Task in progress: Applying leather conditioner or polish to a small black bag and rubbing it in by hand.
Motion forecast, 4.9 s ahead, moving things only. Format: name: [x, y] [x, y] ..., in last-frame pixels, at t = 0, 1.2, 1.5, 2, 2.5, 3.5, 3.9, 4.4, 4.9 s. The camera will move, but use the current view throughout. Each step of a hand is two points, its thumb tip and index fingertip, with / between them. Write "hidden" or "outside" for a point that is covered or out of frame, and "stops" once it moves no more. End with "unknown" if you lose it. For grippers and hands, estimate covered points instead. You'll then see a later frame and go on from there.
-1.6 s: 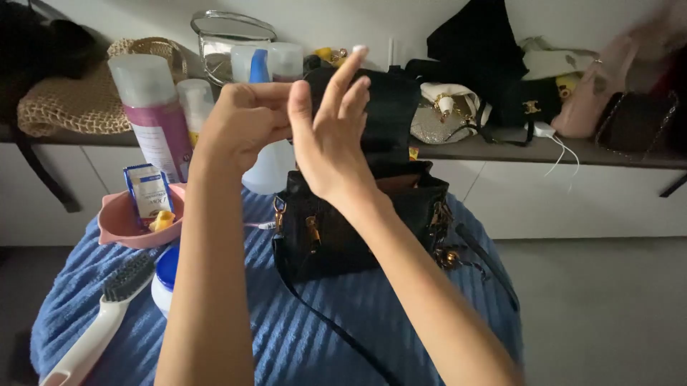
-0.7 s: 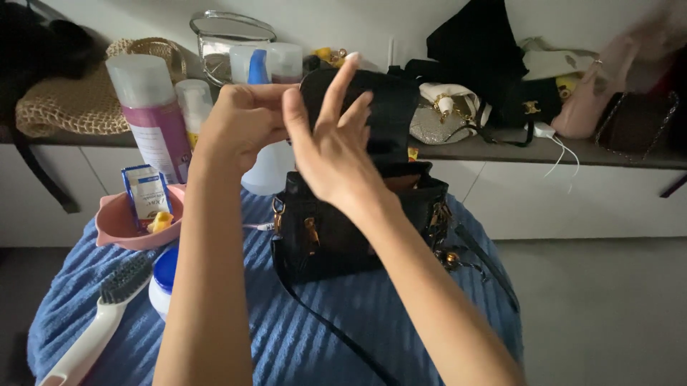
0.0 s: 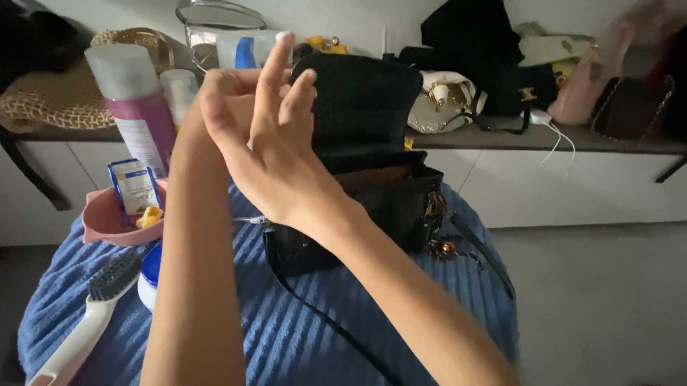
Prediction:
left hand: [288, 108]/[303, 84] [294, 109]/[304, 86] [294, 117]/[305, 90] [286, 113]/[304, 73] [294, 107]/[302, 71] [284, 115]/[299, 82] [284, 117]/[295, 82] [281, 125]/[300, 82] [298, 104]/[301, 78]
right hand: [219, 100]/[286, 37] [280, 80]/[335, 33] [241, 98]/[285, 37] [244, 96]/[291, 35] [252, 103]/[315, 42] [215, 137]/[251, 50] [232, 116]/[293, 41] [233, 116]/[297, 42] [246, 102]/[311, 35]

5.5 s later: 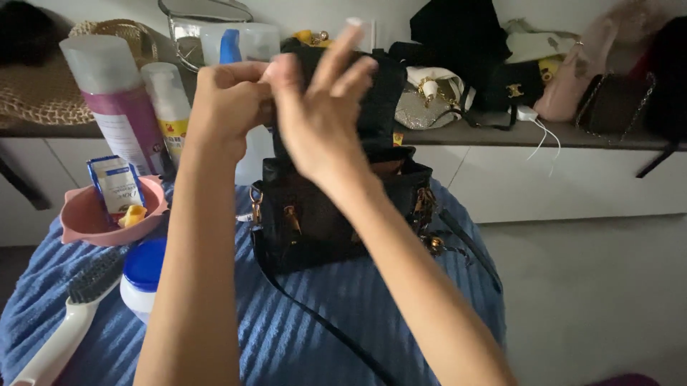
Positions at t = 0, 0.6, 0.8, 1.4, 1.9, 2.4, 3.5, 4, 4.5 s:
left hand: [282, 83]/[289, 81] [280, 69]/[289, 76] [273, 83]/[290, 81] [281, 67]/[291, 74] [275, 73]/[290, 78] [274, 88]/[294, 69] [278, 96]/[289, 68] [275, 91]/[293, 71] [277, 89]/[295, 72]
right hand: [293, 63]/[357, 25] [353, 46]/[383, 47] [317, 47]/[349, 18] [358, 29]/[395, 16] [294, 108]/[341, 45] [284, 98]/[344, 48] [260, 122]/[309, 43] [302, 103]/[347, 48] [285, 141]/[311, 58]

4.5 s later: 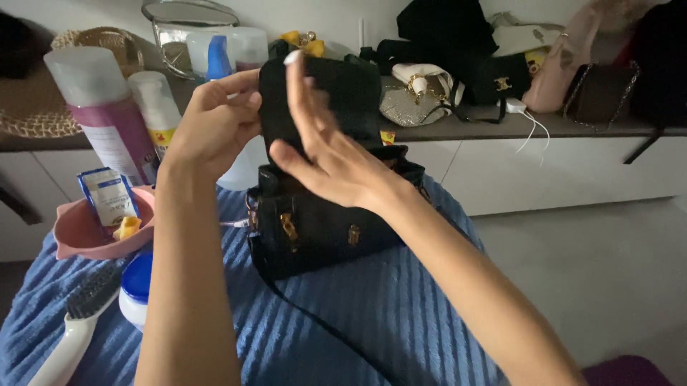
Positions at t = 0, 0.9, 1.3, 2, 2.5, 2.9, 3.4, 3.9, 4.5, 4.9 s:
left hand: [265, 94]/[282, 76] [269, 92]/[278, 47] [267, 93]/[273, 50] [258, 94]/[269, 58] [255, 99]/[267, 65] [249, 103]/[262, 71] [257, 102]/[269, 68] [258, 105]/[268, 69] [261, 103]/[271, 75] [258, 97]/[267, 71]
right hand: [276, 148]/[297, 63] [308, 146]/[300, 50] [309, 145]/[295, 61] [299, 163]/[277, 96] [290, 181]/[258, 151] [327, 168]/[296, 129] [291, 117]/[266, 67] [273, 120]/[261, 48] [288, 111]/[282, 39] [290, 126]/[293, 46]

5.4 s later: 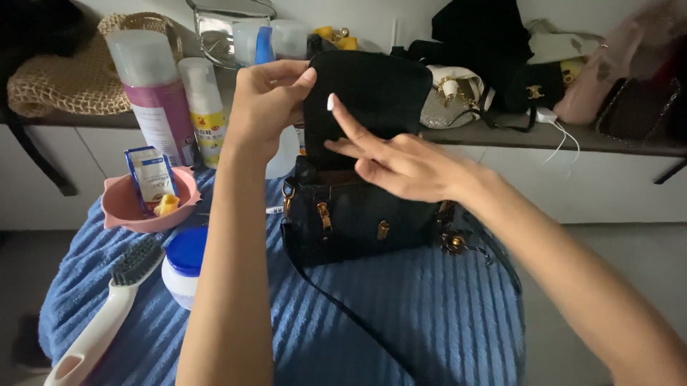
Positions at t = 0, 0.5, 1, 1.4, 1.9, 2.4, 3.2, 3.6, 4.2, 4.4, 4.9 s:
small black handbag: [365, 177] [381, 173] [405, 173] [396, 182] [403, 186] [402, 187] [394, 191] [398, 185] [414, 244] [411, 248] [398, 258]
left hand: [314, 72]/[320, 72] [327, 64]/[333, 60] [355, 75]/[366, 66] [356, 83]/[364, 82] [353, 81]/[359, 76] [354, 80]/[361, 82] [345, 94]/[350, 97] [342, 85]/[349, 71] [347, 166]/[345, 142] [351, 175]/[350, 197] [334, 180]/[329, 236]
right hand: [354, 167]/[336, 103] [417, 199]/[393, 108] [433, 226]/[400, 155] [424, 186]/[414, 89] [390, 215]/[366, 133] [394, 224]/[368, 154] [439, 251]/[413, 164] [511, 256]/[458, 169] [592, 345]/[578, 223] [556, 313]/[536, 190] [554, 365]/[517, 239]

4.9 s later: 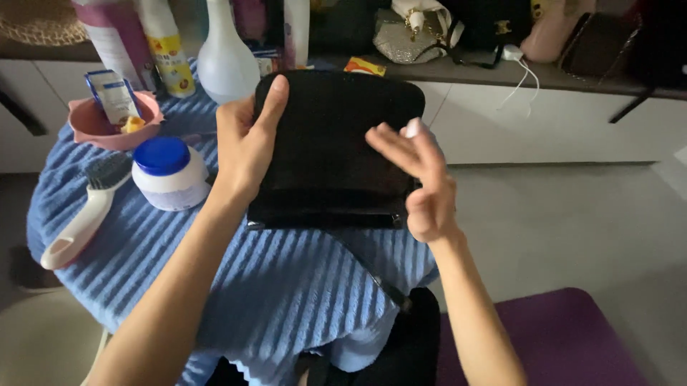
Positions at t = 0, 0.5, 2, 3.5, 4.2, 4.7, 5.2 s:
small black handbag: [335, 152] [338, 154] [334, 161] [328, 168] [331, 165] [330, 147] [329, 142]
left hand: [274, 81]/[275, 134] [278, 86]/[261, 131] [274, 86]/[255, 133] [261, 106]/[258, 148] [274, 115]/[238, 152] [279, 77]/[251, 113] [281, 74]/[250, 115]
right hand: [423, 200]/[413, 119] [461, 192]/[452, 148] [436, 215]/[425, 175] [444, 191]/[415, 161] [414, 230]/[398, 175] [383, 220]/[349, 179] [395, 171]/[349, 147]

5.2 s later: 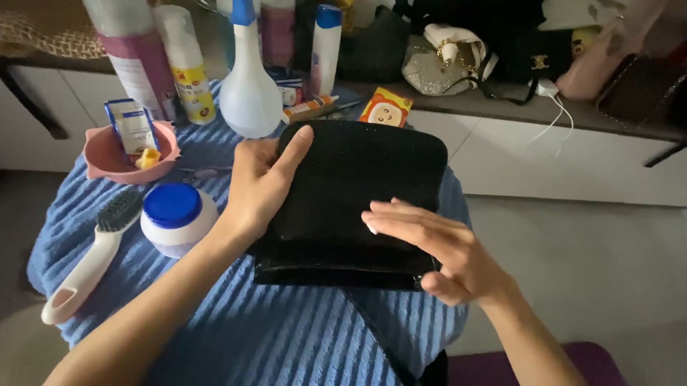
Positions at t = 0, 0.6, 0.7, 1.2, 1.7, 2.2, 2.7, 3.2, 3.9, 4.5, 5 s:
small black handbag: [352, 206] [353, 206] [354, 208] [348, 207] [350, 210] [351, 209] [349, 211] [348, 209] [354, 212] stops
left hand: [308, 131]/[271, 173] [300, 137]/[276, 180] [301, 138]/[270, 186] [297, 139]/[278, 179] [299, 142]/[280, 184] [299, 140]/[281, 182] [294, 140]/[309, 158] [281, 137]/[300, 152] [285, 137]/[308, 156] [289, 151]/[314, 154] [285, 151]/[311, 154]
right hand: [428, 280]/[375, 227] [389, 340]/[358, 235] [354, 365]/[319, 250] [404, 320]/[366, 235] [380, 332]/[371, 230] [402, 287]/[374, 201] [352, 261]/[401, 163] [310, 252]/[373, 155] [344, 303]/[329, 206] [317, 360]/[261, 268] [395, 358]/[326, 275]

